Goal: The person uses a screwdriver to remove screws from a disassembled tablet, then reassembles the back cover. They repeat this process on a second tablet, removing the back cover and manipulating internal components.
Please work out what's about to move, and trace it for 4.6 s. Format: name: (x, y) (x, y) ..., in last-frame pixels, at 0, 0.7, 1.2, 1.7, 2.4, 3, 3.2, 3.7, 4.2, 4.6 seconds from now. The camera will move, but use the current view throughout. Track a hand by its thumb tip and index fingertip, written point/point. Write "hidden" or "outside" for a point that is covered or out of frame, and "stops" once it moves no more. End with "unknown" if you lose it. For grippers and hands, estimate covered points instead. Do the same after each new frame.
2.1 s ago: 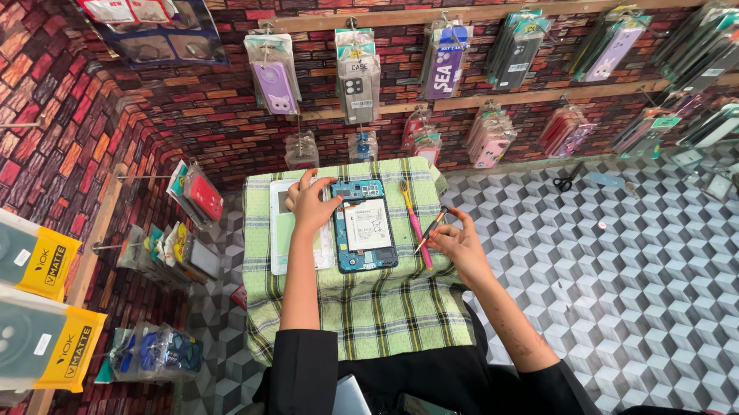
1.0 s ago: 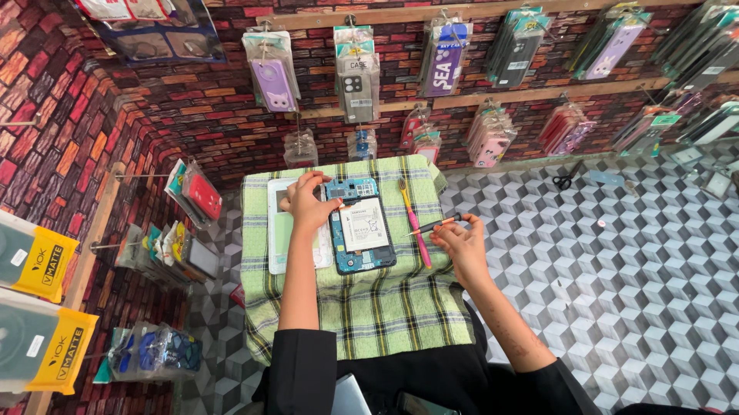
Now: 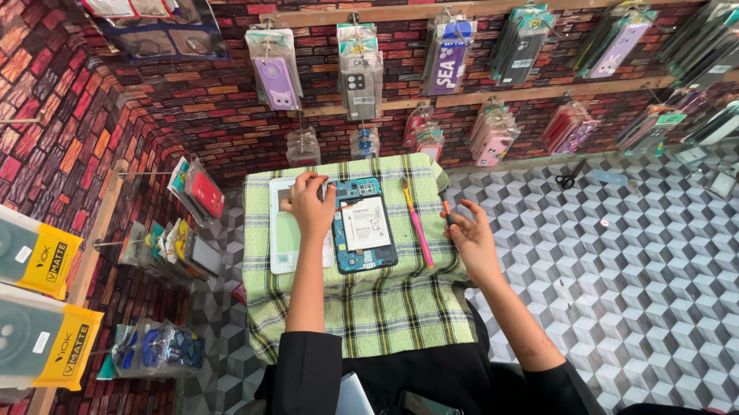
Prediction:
small black screwdriver: (448, 214) (417, 250) (415, 252) (395, 275) (390, 276) (384, 275) stops
left hand: (332, 187)/(327, 181) (335, 189)/(332, 186) (334, 189)/(330, 188) (329, 187)/(326, 188) (324, 184)/(321, 193) (327, 184)/(325, 190) (323, 186)/(325, 187) (346, 195)/(326, 188) (352, 199)/(324, 189) (342, 192)/(323, 185)
right hand: (449, 225)/(461, 198) (412, 258)/(431, 235) (413, 258)/(430, 244) (396, 287)/(408, 275) (399, 280)/(396, 275) (389, 283)/(393, 274) (381, 285)/(388, 271) (381, 286)/(387, 273) (381, 286)/(387, 275) (382, 285)/(382, 272)

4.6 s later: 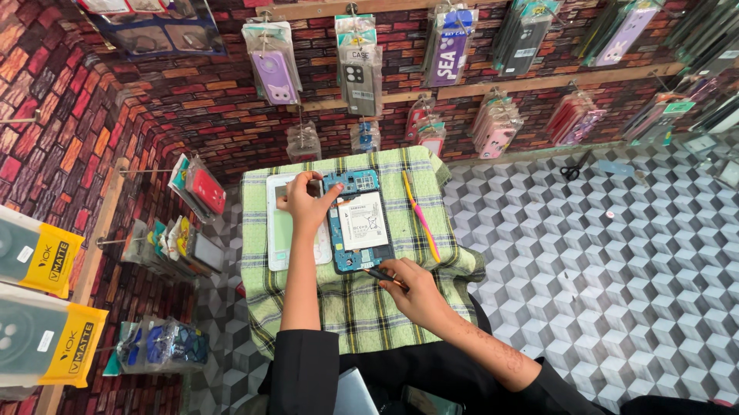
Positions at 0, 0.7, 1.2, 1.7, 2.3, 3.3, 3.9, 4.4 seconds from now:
blue circuit board: (334, 199) (340, 201) (340, 200) (334, 199) (340, 198) (336, 199) (342, 195) (323, 179)
left hand: (341, 189)/(322, 182) (326, 189)/(335, 180) (333, 191)/(332, 182) (329, 184)/(323, 177) (343, 192)/(330, 174) (342, 186)/(330, 179) (339, 172)/(336, 174) (310, 153)/(314, 155)
right hand: (382, 283)/(381, 269) (383, 281)/(380, 265) (395, 283)/(380, 261) stops

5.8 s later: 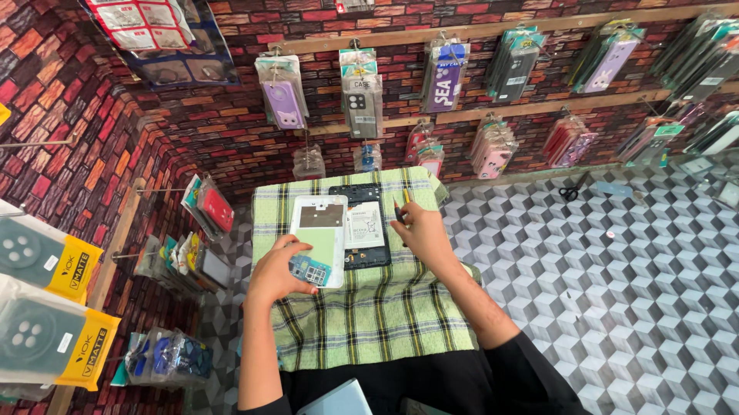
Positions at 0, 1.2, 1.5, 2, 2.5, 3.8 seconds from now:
small black screwdriver: (398, 213) (393, 229) stops
pink and yellow toothbrush: (409, 207) (387, 241) (427, 227) (420, 234) (426, 223) (412, 231)
blue circuit board: (303, 269) (346, 265) (372, 215) (368, 201) (357, 204) (354, 208)
left hand: (313, 298)/(309, 248) (358, 261)/(357, 246) (359, 272)/(355, 264) (319, 253)/(313, 237) (308, 217)/(302, 205) (362, 221)/(367, 206)
right hand: (392, 222)/(402, 214) (376, 256)/(376, 243) (410, 222)/(420, 219) (411, 228)/(415, 218) (425, 234)/(417, 214) (420, 241)/(404, 229)

